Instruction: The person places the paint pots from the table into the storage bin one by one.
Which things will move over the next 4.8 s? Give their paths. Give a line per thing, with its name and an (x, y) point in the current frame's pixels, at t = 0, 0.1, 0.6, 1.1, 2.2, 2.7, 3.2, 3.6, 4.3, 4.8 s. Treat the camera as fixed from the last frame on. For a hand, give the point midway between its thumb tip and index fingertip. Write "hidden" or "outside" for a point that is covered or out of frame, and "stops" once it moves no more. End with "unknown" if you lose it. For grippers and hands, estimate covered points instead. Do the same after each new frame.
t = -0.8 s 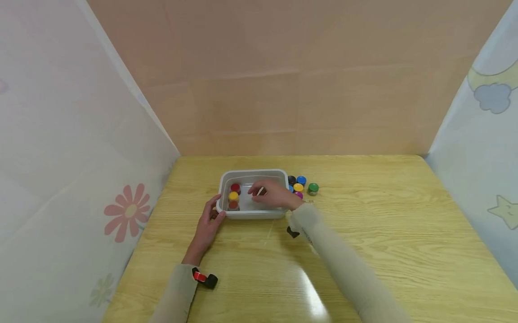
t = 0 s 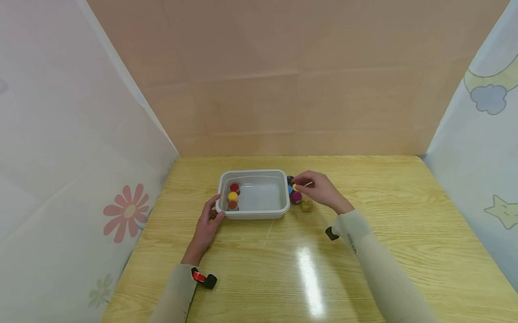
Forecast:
gold paint pot: (307, 205) (307, 205) (307, 205) (306, 206) (307, 199) (290, 192) (268, 189) (256, 185) (247, 183) (245, 187)
right hand: (299, 186) (304, 187) (314, 199) (311, 206) (313, 200) (295, 194) (273, 189) (259, 185) (249, 184) (249, 187)

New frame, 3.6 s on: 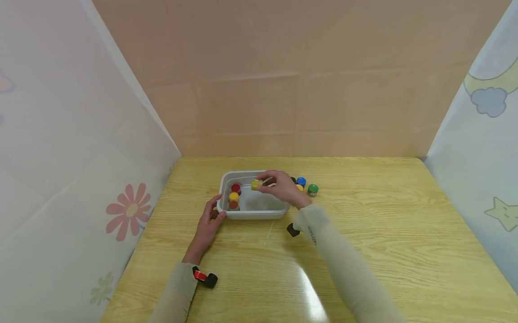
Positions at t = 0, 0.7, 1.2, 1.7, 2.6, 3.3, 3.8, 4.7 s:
gold paint pot: (257, 185) (248, 183) (247, 186) (247, 190) (246, 189) stops
right hand: (260, 185) (250, 184) (249, 187) (251, 190) (249, 190) (261, 182) (298, 176) (315, 189)

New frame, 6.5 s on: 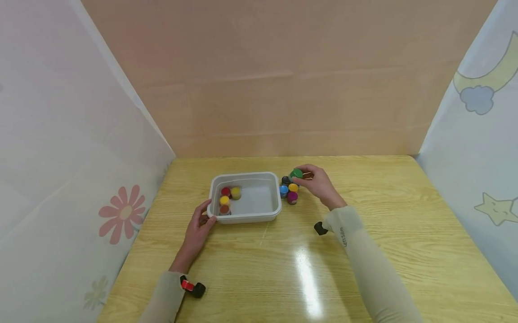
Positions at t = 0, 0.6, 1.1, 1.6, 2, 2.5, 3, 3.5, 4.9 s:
green paint pot: (296, 175) (288, 168) (286, 165) (279, 170) (272, 176) (257, 182) (249, 188) (242, 193) (238, 201)
right hand: (298, 175) (291, 166) (286, 163) (279, 168) (271, 174) (257, 182) (247, 189) (241, 194) (238, 203)

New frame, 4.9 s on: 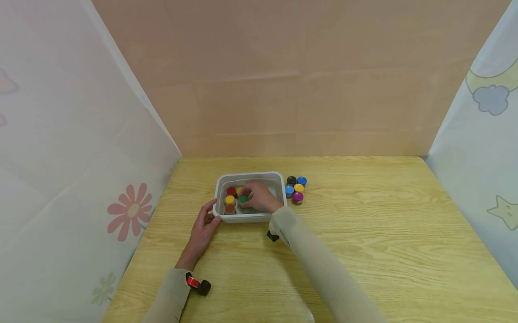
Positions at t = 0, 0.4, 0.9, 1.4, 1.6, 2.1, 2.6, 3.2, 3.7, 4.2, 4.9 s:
right hand: (243, 203) (244, 204) (243, 203) (243, 201) (243, 201) (242, 201) (244, 197) (269, 185) (291, 181) (304, 185) (303, 190)

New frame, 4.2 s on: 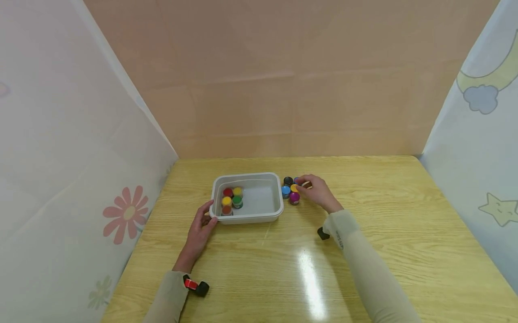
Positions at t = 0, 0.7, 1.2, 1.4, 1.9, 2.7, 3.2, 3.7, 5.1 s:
yellow paint pot: (294, 188) (296, 189) (299, 191) (300, 190) (303, 191) (305, 187) (300, 184) (296, 182) (285, 184)
right hand: (300, 186) (300, 190) (303, 191) (303, 190) (306, 192) (308, 189) (305, 184) (299, 180) (284, 185)

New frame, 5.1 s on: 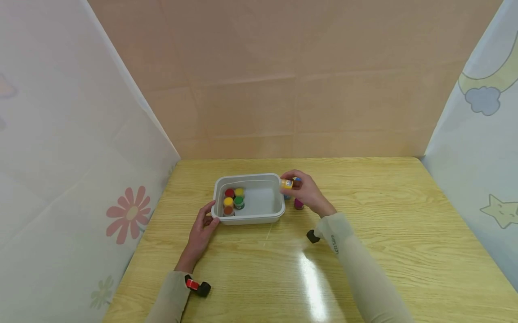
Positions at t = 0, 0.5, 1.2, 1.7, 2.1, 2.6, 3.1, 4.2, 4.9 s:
yellow paint pot: (287, 185) (275, 187) (257, 194) (249, 199) (246, 202) (243, 206) (242, 209) stops
right hand: (285, 185) (273, 187) (257, 196) (249, 199) (246, 203) (244, 208) stops

